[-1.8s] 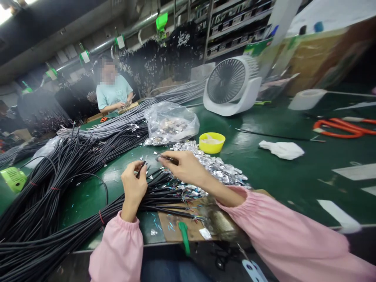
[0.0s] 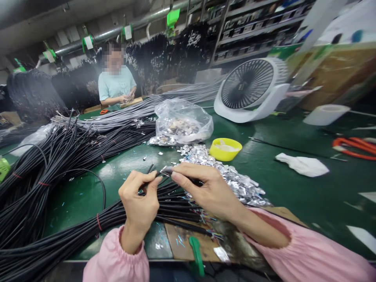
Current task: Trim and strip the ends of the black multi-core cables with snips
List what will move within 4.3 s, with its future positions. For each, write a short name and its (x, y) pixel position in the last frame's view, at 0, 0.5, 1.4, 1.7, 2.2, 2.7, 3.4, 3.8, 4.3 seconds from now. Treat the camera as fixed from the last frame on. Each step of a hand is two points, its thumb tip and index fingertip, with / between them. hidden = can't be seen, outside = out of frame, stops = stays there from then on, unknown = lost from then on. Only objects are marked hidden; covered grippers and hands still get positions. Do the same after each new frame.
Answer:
dark metal thread snips: (189, 179) (190, 180) (188, 171) (191, 175) (195, 170) (184, 165) (190, 173) (190, 174) (193, 177)
black multi-core cable: (155, 177) (157, 178) (158, 176) (160, 179) (158, 175) (165, 180) (159, 173) stops
left hand: (156, 175)/(159, 178) (156, 170)/(158, 192) (165, 173)/(164, 186) (167, 176)/(166, 193) (169, 174)/(162, 184) (175, 181)/(163, 188) (157, 173)/(164, 181) (162, 177)/(163, 180) (157, 173)/(162, 190)
right hand: (171, 172)/(161, 176) (169, 176)/(164, 175) (167, 171)/(161, 160) (170, 171)/(165, 166) (174, 168)/(166, 160) (171, 174)/(175, 183) (172, 169)/(167, 175) (172, 171)/(173, 182) (175, 169)/(170, 174)

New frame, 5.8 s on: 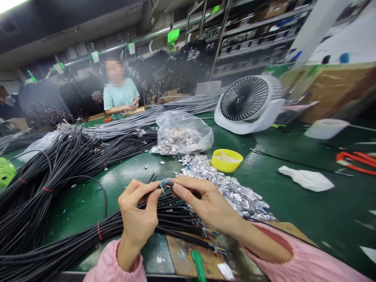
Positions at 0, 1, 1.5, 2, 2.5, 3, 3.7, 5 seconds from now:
dark metal thread snips: (193, 193) (194, 193) (194, 192) (194, 192) (195, 193) (197, 188) (184, 175) (179, 169)
black multi-core cable: (157, 188) (158, 186) (158, 187) (158, 187) (159, 188) (162, 188) (167, 191) (163, 186)
left hand: (156, 188)/(162, 183) (161, 181)/(164, 200) (159, 184)/(163, 192) (159, 184)/(164, 191) (157, 186)/(161, 185) (163, 187)/(166, 193) (171, 189)/(173, 206) (163, 183)/(166, 197)
right hand: (171, 184)/(160, 190) (173, 183)/(165, 187) (171, 182)/(165, 185) (171, 182)/(165, 187) (172, 181)/(166, 184) (173, 181)/(173, 183) (171, 184)/(174, 189) (163, 176)/(170, 185)

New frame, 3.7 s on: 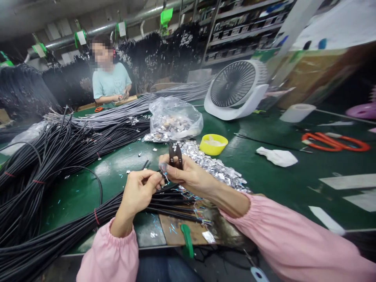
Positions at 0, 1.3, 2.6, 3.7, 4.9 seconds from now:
dark metal thread snips: (176, 157) (171, 152) (189, 159) (193, 163) (190, 165)
black multi-core cable: (160, 174) (156, 170) (149, 168) (155, 169) (154, 168)
left hand: (163, 172)/(165, 187) (156, 168)/(159, 181) (155, 169)/(153, 172) (156, 169)/(156, 174) (160, 165)/(157, 182)
right hand: (163, 167)/(166, 172) (156, 159)/(162, 169) (162, 161)/(158, 149) (166, 161)/(160, 154) (167, 161)/(162, 157)

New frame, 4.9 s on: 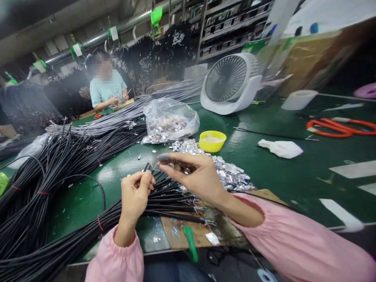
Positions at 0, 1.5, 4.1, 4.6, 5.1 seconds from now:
dark metal thread snips: (183, 168) (170, 188) hidden hidden hidden
black multi-core cable: (149, 173) (148, 171) (148, 164) (155, 160) (160, 168)
left hand: (154, 169)/(155, 186) (157, 167)/(151, 186) (149, 166)/(149, 166) (159, 162)/(165, 151) (161, 166)/(167, 165)
right hand: (161, 165)/(156, 161) (168, 178)/(149, 178) unknown

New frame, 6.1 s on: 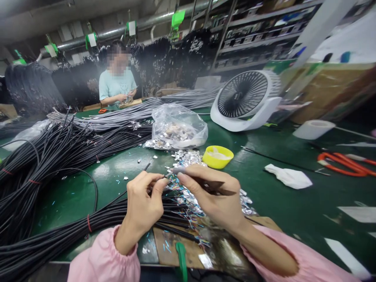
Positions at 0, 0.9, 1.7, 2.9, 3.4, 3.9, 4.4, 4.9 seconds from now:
dark metal thread snips: (213, 186) (188, 175) (197, 185) (190, 185) (192, 189) (189, 179) (189, 179) (194, 171)
black multi-core cable: (163, 179) (157, 177) (160, 177) (164, 182) (165, 186) (162, 178) (163, 180) (160, 182)
left hand: (162, 179)/(167, 183) (161, 171)/(158, 190) (159, 177)/(163, 183) (171, 180)/(160, 201) (161, 183)/(165, 194) (163, 177)/(164, 187) (166, 182)/(160, 187) (156, 179)/(160, 190)
right hand: (179, 173)/(175, 180) (172, 174)/(166, 163) (175, 175)/(169, 174) (173, 176)/(171, 183) (178, 177)/(176, 187) (174, 173)/(169, 177) (172, 176)/(170, 180) (173, 175)/(172, 179)

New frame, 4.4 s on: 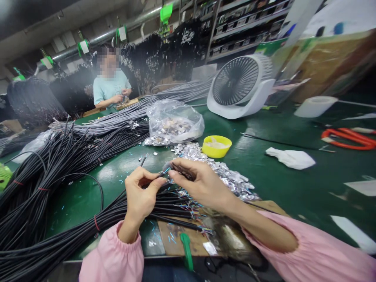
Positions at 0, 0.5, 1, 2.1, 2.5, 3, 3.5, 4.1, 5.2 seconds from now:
dark metal thread snips: (184, 172) (188, 164) (190, 161) (186, 177) (188, 179) (188, 176) (180, 163) (208, 149) (187, 172)
black multi-core cable: (160, 175) (159, 178) (158, 176) (151, 175) (152, 175) (153, 175) (161, 174) (160, 176) (149, 174)
left hand: (164, 177)/(159, 183) (154, 176)/(159, 185) (156, 176)/(158, 185) (149, 175)/(151, 183) (150, 175)/(152, 180) (150, 170)/(157, 192) (159, 174)/(164, 181) (156, 171)/(160, 190) (150, 174)/(152, 178)
right hand: (168, 171)/(167, 175) (168, 170)/(169, 173) (170, 167)/(170, 174) (164, 171)/(157, 177) (164, 170)/(157, 176) (166, 169)/(164, 173) (162, 167)/(168, 171) (185, 145)/(188, 154) (167, 166)/(159, 165)

